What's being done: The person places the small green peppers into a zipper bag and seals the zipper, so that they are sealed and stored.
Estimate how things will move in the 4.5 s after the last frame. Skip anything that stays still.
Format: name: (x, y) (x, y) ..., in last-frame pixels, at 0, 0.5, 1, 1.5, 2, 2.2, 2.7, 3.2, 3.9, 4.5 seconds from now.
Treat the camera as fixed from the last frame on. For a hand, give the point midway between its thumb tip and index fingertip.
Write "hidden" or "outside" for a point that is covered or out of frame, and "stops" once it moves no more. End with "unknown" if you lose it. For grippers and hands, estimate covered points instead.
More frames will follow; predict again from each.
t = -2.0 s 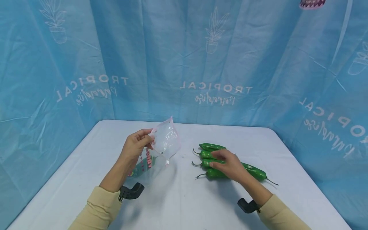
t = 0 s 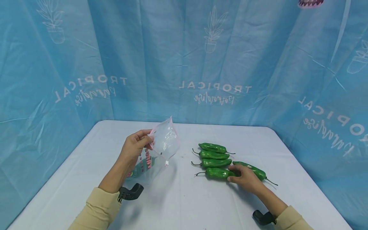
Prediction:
small green pepper: (220, 173) (220, 174) (219, 171) (217, 165) (214, 158) (212, 155) (206, 145) (193, 141) (180, 140) (172, 142)
right hand: (223, 172) (223, 174) (222, 170) (220, 165) (217, 158) (216, 156) (211, 146) (197, 142) (184, 140) (173, 141)

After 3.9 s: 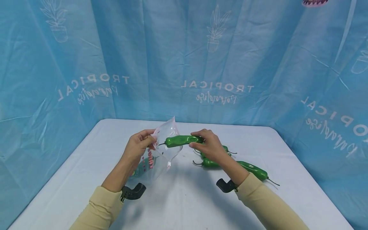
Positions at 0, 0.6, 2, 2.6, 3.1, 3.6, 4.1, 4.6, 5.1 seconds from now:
small green pepper: (182, 140) (174, 142) (159, 155) (157, 158) stops
right hand: (186, 139) (175, 140) (187, 143) (210, 150) (236, 158) (249, 163) (254, 168) (255, 171) (255, 173)

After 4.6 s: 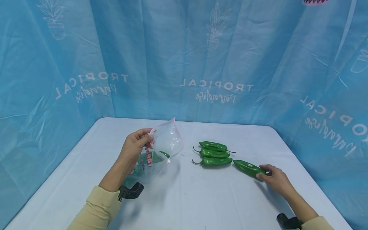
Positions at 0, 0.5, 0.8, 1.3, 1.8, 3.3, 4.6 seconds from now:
small green pepper: (250, 169) (250, 170) (250, 168) (242, 163) (227, 159) (187, 145) (169, 146)
right hand: (253, 170) (254, 172) (254, 170) (244, 165) (229, 159) (191, 143) (169, 143)

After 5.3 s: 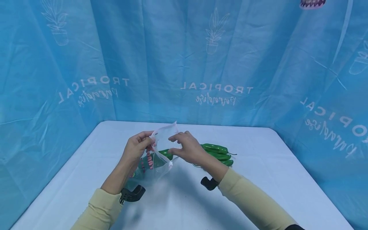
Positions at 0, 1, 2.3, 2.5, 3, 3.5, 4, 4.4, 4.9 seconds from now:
small green pepper: (158, 158) (152, 165) stops
small green pepper: (224, 163) (224, 163) (224, 163) (224, 163) (216, 164) stops
right hand: (165, 145) (192, 147) (217, 155) (219, 156) (221, 159) stops

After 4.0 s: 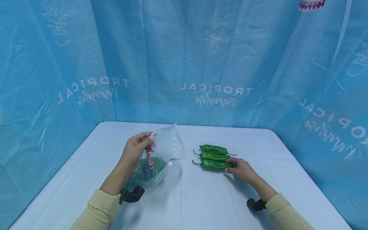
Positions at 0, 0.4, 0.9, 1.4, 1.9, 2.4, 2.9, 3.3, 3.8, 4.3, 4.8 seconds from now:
small green pepper: (216, 165) (216, 165) (216, 163) (213, 158) (213, 153) (206, 151) (192, 148) (185, 148) (177, 149) (173, 149) (167, 151)
right hand: (220, 165) (220, 165) (220, 162) (218, 158) (218, 153) (209, 149) (197, 146) (189, 146) (180, 146) (173, 147) (166, 147)

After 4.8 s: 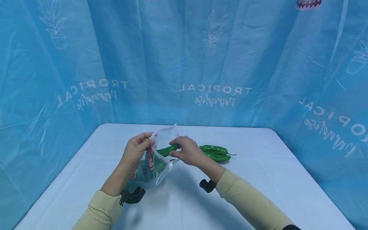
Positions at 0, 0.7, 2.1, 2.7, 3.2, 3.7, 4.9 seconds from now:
small green pepper: (164, 152) (159, 160) stops
right hand: (166, 148) (176, 146) (215, 151) (218, 155) (219, 157) (219, 157) (219, 153)

